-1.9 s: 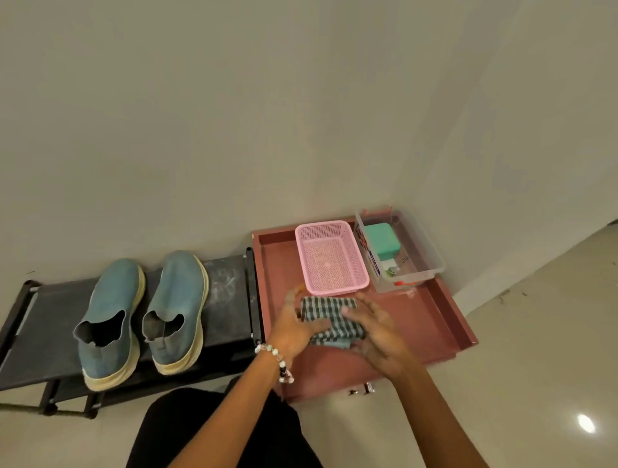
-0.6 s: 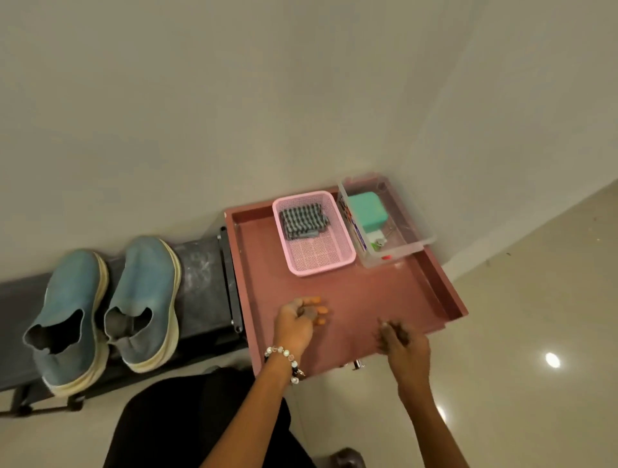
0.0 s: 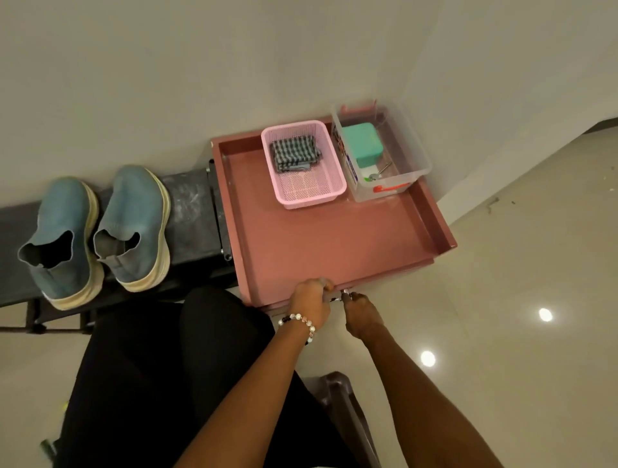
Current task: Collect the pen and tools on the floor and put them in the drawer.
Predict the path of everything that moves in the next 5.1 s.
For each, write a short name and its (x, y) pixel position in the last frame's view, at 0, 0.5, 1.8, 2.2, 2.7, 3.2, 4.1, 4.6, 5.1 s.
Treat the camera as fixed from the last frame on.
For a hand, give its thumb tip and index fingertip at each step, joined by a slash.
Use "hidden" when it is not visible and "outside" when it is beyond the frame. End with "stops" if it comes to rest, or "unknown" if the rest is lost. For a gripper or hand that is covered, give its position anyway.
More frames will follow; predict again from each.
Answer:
reddish-brown drawer: (343, 289) (361, 320) hidden hidden hidden hidden hidden hidden hidden
white marker with black cap: hidden hidden hidden (128, 405) (128, 405) (92, 409) outside outside outside
black-capped marker with red label: hidden hidden hidden (77, 398) (77, 398) (77, 398) outside outside outside
white marker with green cap: hidden hidden (118, 428) (118, 428) (118, 428) (118, 428) (118, 428) (111, 431) outside
left hand: (321, 292)/(332, 285) (328, 350)/(326, 358) outside outside (97, 422)/(97, 417) (103, 410)/(105, 406) (71, 463)/(77, 458) (93, 464)/(94, 458) outside
right hand: (350, 313)/(347, 287) (388, 352)/(389, 362) outside (14, 406)/(16, 410) (113, 396)/(123, 384) (77, 399)/(87, 391) (100, 434)/(109, 424) (107, 438)/(114, 429) outside

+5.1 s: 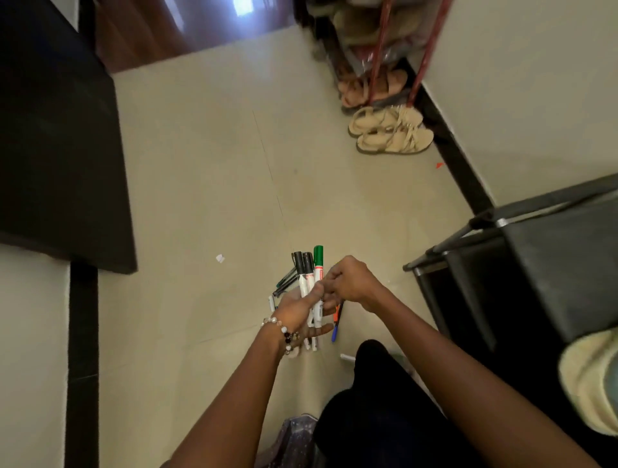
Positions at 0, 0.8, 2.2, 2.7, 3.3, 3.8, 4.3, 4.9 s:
white marker with black cap: (302, 278) (233, 260) (488, 397) hidden outside outside outside outside
black-capped marker with red label: (310, 278) (248, 264) (503, 412) hidden outside outside outside outside
white marker with green cap: (318, 282) (262, 267) (509, 412) hidden outside outside outside outside
left hand: (323, 285)/(329, 290) (266, 289)/(267, 278) (510, 444)/(519, 418) unknown
right hand: (321, 288)/(324, 293) (313, 266)/(309, 270) outside unknown

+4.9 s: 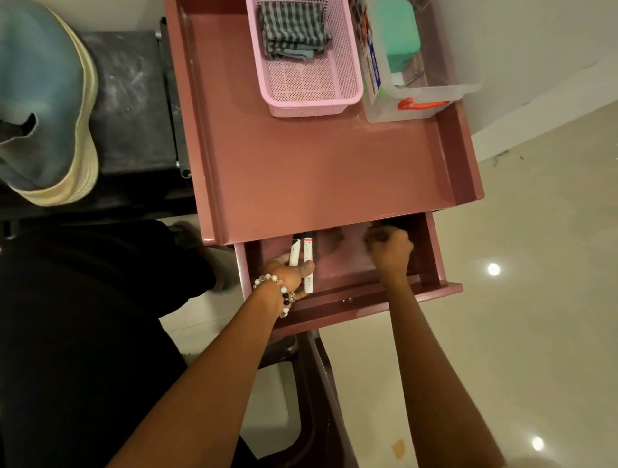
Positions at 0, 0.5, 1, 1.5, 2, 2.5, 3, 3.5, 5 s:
white marker with black cap: (295, 254) (300, 247) (307, 262) (373, 238) (371, 236) hidden hidden hidden hidden
black-capped marker with red label: (308, 262) (380, 240) (384, 254) hidden hidden hidden hidden hidden hidden
white marker with green cap: (374, 243) (390, 243) (390, 243) (390, 243) (390, 243) (390, 243) hidden hidden hidden
black pen with orange cap: (39, 330) (39, 330) (39, 330) (39, 330) (39, 330) (39, 330) (39, 330) (25, 329) outside
black pen with blue cap: (52, 330) (52, 330) (52, 330) (52, 330) (52, 330) (52, 330) (52, 330) (56, 329) outside
left hand: (314, 262)/(308, 253) (305, 239)/(314, 256) (312, 263)/(308, 252) (292, 262)/(296, 262) (287, 257)/(291, 259) outside outside outside outside
right hand: (370, 241)/(366, 237) (380, 247)/(393, 251) (320, 246)/(318, 252) (373, 248)/(384, 250) (372, 244)/(384, 248) outside outside (30, 333)/(35, 328) outside

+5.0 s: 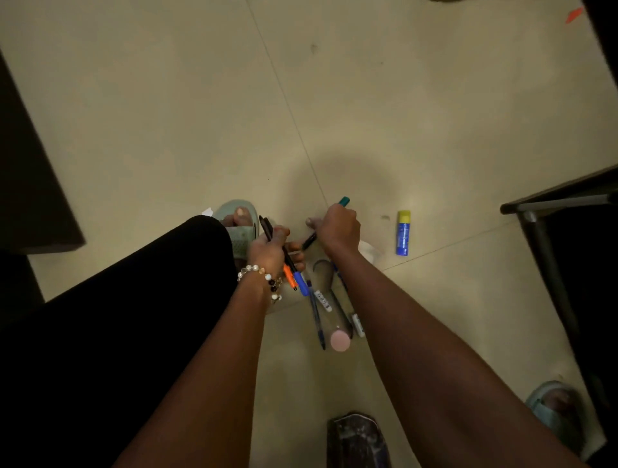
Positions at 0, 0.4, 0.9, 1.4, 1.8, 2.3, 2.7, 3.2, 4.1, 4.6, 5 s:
black pen with orange cap: (280, 259) (311, 271) (287, 263) (309, 311) (383, 364) outside hidden hidden outside outside outside
black pen with blue cap: (289, 261) (318, 279) (294, 267) (307, 321) (282, 319) (329, 324) hidden hidden outside outside outside
teal green pen: (326, 223) (322, 240) (301, 283) (301, 301) (269, 304) (320, 310) hidden hidden outside outside outside
black pen with blue cap: (355, 303) (355, 303) (347, 287) (326, 306) (283, 309) (338, 318) hidden hidden outside outside outside
slim blue ballpoint pen: (316, 315) (316, 315) (316, 315) (316, 315) (312, 304) (412, 329) hidden hidden outside outside hidden
left hand: (280, 227)/(288, 236) (309, 223)/(327, 246) (307, 257)/(310, 270) (326, 282)/(320, 295) (276, 284)/(288, 296) (344, 294)/(353, 305) unknown
right hand: (312, 215)/(327, 219) (318, 242)/(324, 251) (346, 297)/(360, 299) (325, 312)/(337, 322) (317, 317)/(317, 314) (409, 345)/(412, 317) unknown

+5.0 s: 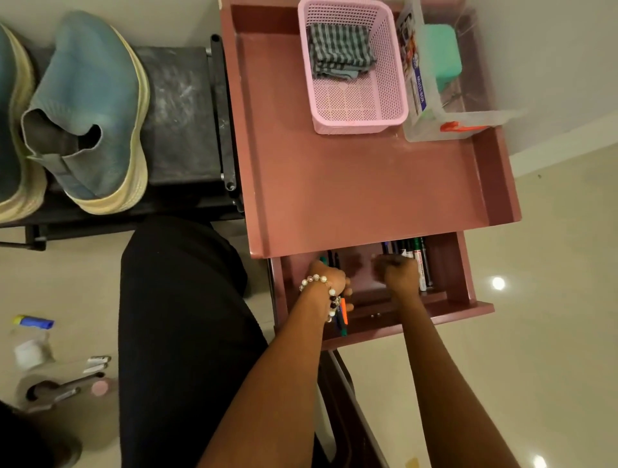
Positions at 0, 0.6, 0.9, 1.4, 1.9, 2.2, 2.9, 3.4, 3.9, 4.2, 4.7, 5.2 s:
black pen with orange cap: (341, 295) (378, 271) hidden hidden hidden (392, 268) (392, 268) (392, 268) hidden hidden hidden hidden
black pen with blue cap: (344, 302) (339, 294) (339, 291) (366, 278) (386, 263) (386, 265) (386, 265) (386, 265) hidden hidden hidden hidden
teal green pen: (334, 296) (331, 296) (328, 278) (326, 289) (327, 293) (343, 292) (376, 266) (346, 367) hidden hidden hidden hidden
white battery: (124, 326) (124, 326) (124, 326) (124, 326) (124, 326) (124, 326) (124, 326) (124, 326) (124, 326) (124, 326) (83, 360) hidden
left hand: (341, 278)/(341, 276) (343, 269)/(336, 274) (346, 262)/(339, 268) (336, 264)/(333, 267) (331, 268)/(329, 266) (343, 274)/(338, 270) (333, 267)/(333, 265) (58, 209)/(58, 195) outside (6, 422)/(4, 412) (58, 370)/(70, 367) (43, 402)/(58, 395)
right hand: (372, 260)/(374, 263) (374, 266)/(383, 267) (371, 261)/(372, 259) (362, 271)/(361, 263) (393, 265)/(390, 263) (339, 292)/(336, 285) (382, 264)/(384, 264) (187, 200)/(171, 228) outside (88, 343)/(88, 341) (78, 365)/(80, 356) (95, 365)/(86, 361)

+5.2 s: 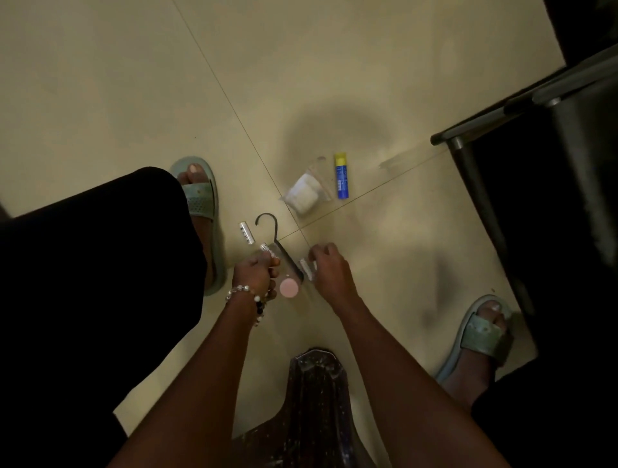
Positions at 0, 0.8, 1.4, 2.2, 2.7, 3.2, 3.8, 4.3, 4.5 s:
white battery: (267, 251) (267, 251) (265, 249) (240, 265) (251, 270) outside outside hidden hidden
white battery: (247, 233) (247, 233) (247, 233) (242, 228) (270, 223) hidden outside outside outside
left hand: (267, 251)/(279, 263) (262, 239)/(271, 255) (236, 238)/(242, 260) (228, 231)/(234, 254) (235, 236)/(241, 260) outside outside outside outside
right hand: (314, 272)/(312, 257) (305, 261)/(311, 254) (264, 249)/(265, 244) (237, 221)/(235, 213) (269, 224)/(261, 212) unknown

